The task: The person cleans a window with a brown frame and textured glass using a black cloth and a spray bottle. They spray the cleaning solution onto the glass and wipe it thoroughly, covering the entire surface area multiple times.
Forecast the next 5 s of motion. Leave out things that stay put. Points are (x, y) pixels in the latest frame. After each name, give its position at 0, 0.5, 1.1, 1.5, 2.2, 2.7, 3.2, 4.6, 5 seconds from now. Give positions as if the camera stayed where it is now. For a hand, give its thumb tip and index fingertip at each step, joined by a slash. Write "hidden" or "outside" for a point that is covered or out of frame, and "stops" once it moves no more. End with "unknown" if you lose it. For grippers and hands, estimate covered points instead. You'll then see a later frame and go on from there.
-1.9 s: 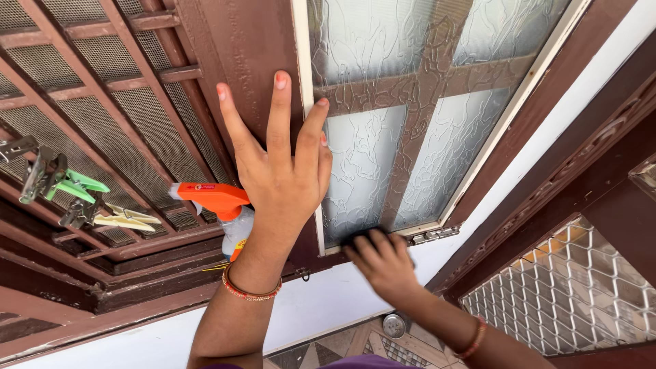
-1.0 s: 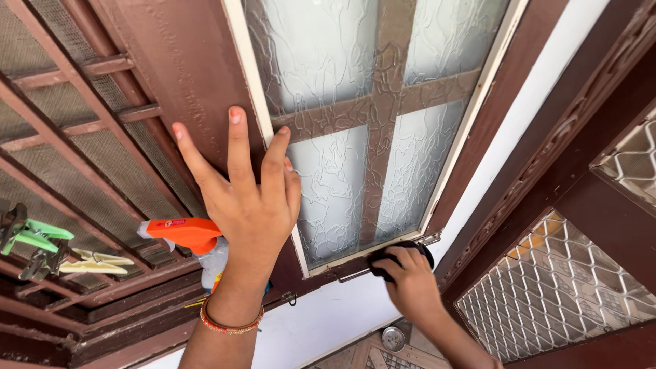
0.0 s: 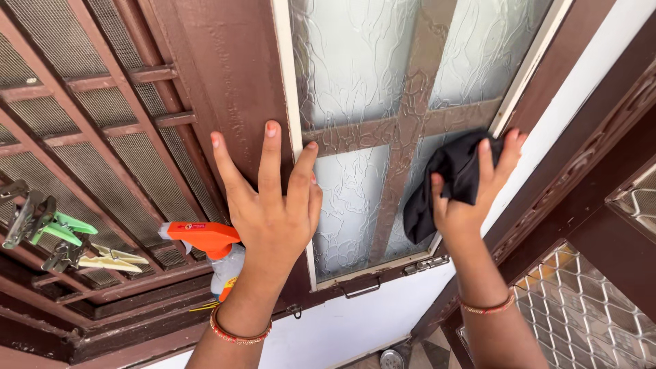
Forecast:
black cloth: (451, 182) (486, 233) (454, 224) (487, 162) (489, 125) (390, 205) (327, 286) (430, 283) (366, 293)
left hand: (303, 166)/(307, 146) (298, 165)/(302, 144) (298, 167)/(301, 148) (294, 167)/(298, 147) (313, 178)/(303, 150) (326, 235)/(300, 149) (291, 265)/(310, 171) (320, 240)/(315, 182) (333, 230)/(318, 178)
right hand: (433, 172)/(485, 145) (500, 225)/(513, 199) (444, 218)/(457, 203) (482, 155)/(511, 129) (476, 146)/(502, 101) (381, 200)/(389, 179) (316, 295)/(302, 281) (430, 273)/(421, 252) (352, 302)/(339, 279)

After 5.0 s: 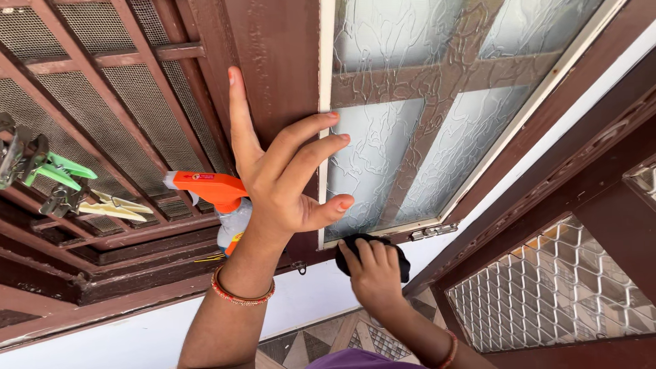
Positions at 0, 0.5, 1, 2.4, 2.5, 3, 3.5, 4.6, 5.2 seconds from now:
black cloth: (371, 256) (389, 258) (587, 152) (346, 133) (352, 186) (390, 7) (424, 68) (452, 145) (570, 91)
left hand: (356, 197)/(337, 137) (363, 147)/(339, 121) (358, 136)/(340, 118) (328, 268)/(272, 193) (321, 270)/(283, 190) (350, 237)/(313, 139) (362, 209)/(326, 105) (370, 193)/(325, 100) (367, 160)/(321, 115)
right hand: (356, 265)/(345, 242) (377, 259)/(369, 236) (601, 158)/(639, 144) (321, 159)/(300, 131) (320, 209)/(306, 188) (374, 57)/(329, 9) (397, 106)/(376, 71) (422, 161)/(439, 134) (552, 96)/(598, 56)

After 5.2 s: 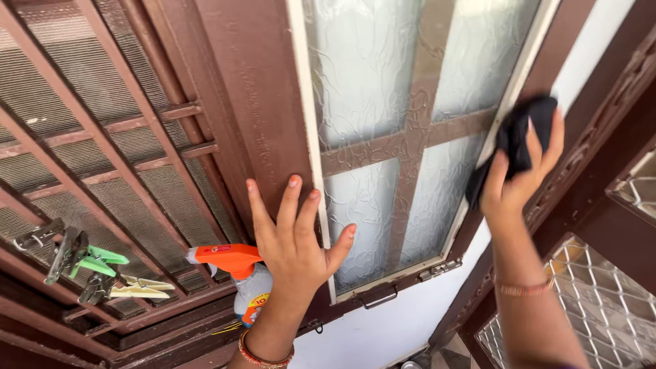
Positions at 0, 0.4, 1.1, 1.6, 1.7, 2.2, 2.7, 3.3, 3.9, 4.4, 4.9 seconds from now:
black cloth: (515, 146) (377, 249) (364, 296) (368, 276) (368, 294) (388, 307) (395, 300) (417, 316) outside outside outside
spray bottle with orange trigger head: (250, 285) (250, 285) (250, 285) (250, 285) (250, 285) (250, 285) (309, 270) outside outside hidden outside
left hand: (353, 221)/(312, 192) (356, 239)/(316, 190) (342, 281)/(324, 202) (334, 296)/(347, 212) (340, 293)/(349, 210) (364, 270)/(339, 237) (317, 250)/(261, 237) outside/(270, 368) outside outside outside
right hand: (503, 150)/(526, 119) (367, 259)/(361, 248) (354, 301)/(341, 292) (350, 298)/(336, 285) (358, 310)/(340, 299) (379, 328)/(363, 316) (388, 319)/(372, 310) (415, 331)/(403, 331) outside outside outside

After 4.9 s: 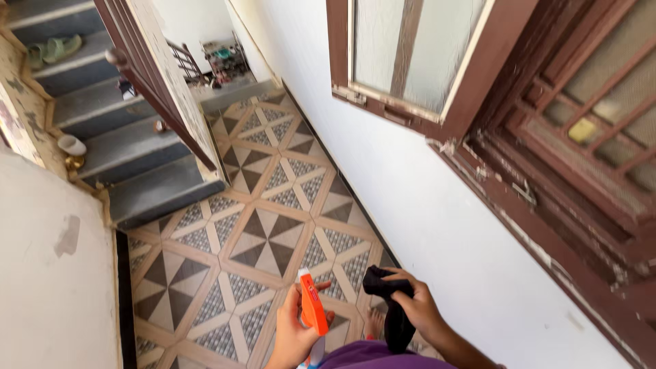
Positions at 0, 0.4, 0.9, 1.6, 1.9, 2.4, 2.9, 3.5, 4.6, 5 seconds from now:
black cloth: (392, 305) (384, 230) (364, 185) outside outside outside outside outside (483, 251) (519, 277)
spray bottle with orange trigger head: (314, 323) (315, 198) outside (294, 53) (300, 72) (326, 104) (324, 105) (328, 137) (513, 237) (573, 281)
brown-framed textured glass window shutter: (415, 56) (415, 56) (415, 56) outside outside outside outside outside outside outside
left hand: (334, 316)/(319, 288) (321, 185)/(321, 166) outside (299, 4)/outside (306, 16)/(324, 6) (334, 36)/(351, 25) (324, 30)/(344, 17) (319, 61)/(342, 53) (563, 150)/(570, 110) (630, 184)/(648, 129)
right hand: (394, 295)/(383, 284) (386, 223)/(376, 215) (369, 183)/(362, 172) outside outside outside outside outside (498, 231)/(545, 246) (542, 261)/(569, 269)

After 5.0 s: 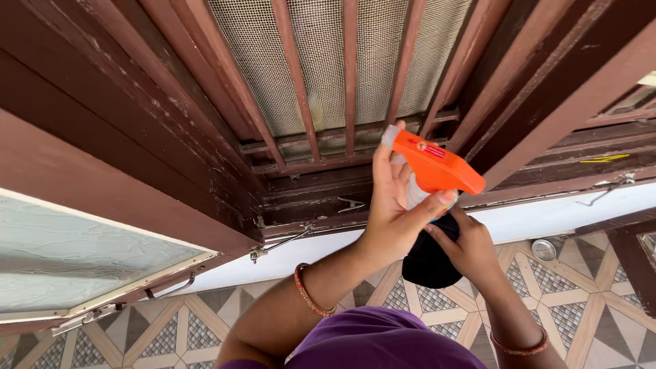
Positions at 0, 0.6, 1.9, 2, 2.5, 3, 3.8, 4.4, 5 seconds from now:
black cloth: (433, 256) (431, 244) (419, 258) (400, 275) (298, 321) (89, 281) outside outside outside
spray bottle with orange trigger head: (430, 182) (434, 167) (446, 150) stops
brown-framed textured glass window shutter: (82, 251) (82, 251) (82, 251) (82, 251) (82, 251) outside outside outside outside
left hand: (447, 193)/(398, 126) (416, 219)/(409, 158) (315, 269)/(294, 232) (296, 287)/(275, 253) outside outside outside outside outside
right hand: (429, 230)/(441, 211) (417, 219)/(447, 197) (419, 245)/(444, 232) (396, 274)/(407, 257) (288, 285)/(286, 278) (65, 271)/(102, 201) outside outside outside

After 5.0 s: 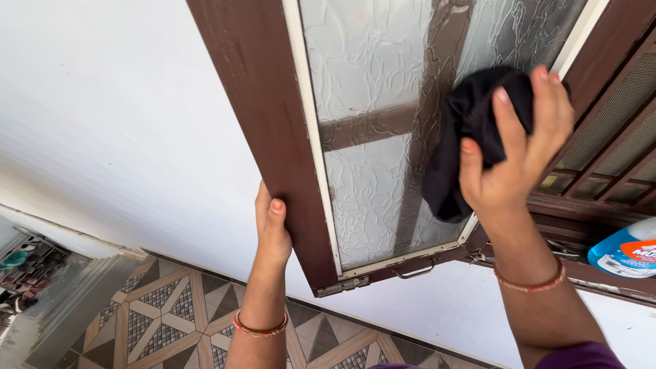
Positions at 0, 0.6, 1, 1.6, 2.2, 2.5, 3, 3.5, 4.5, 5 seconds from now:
black cloth: (480, 138) (539, 91) (526, 191) (563, 143) (490, 175) (345, 212) (362, 283) (424, 270) (460, 271) (461, 274)
left hand: (276, 203)/(291, 167) (286, 198)/(300, 172) (280, 197)/(286, 170) (277, 205)/(277, 175) (278, 205)/(306, 180) (230, 212)/(296, 167) (289, 207)/(300, 177) stops
right hand: (467, 138)/(499, 97) (504, 105)/(498, 71) (502, 188)/(525, 167) (524, 146)/(553, 112) (468, 189)/(498, 172) (325, 230)/(307, 210) (352, 303)/(336, 292) (419, 275)/(406, 269) (456, 269)/(444, 259) (454, 268)/(444, 260)

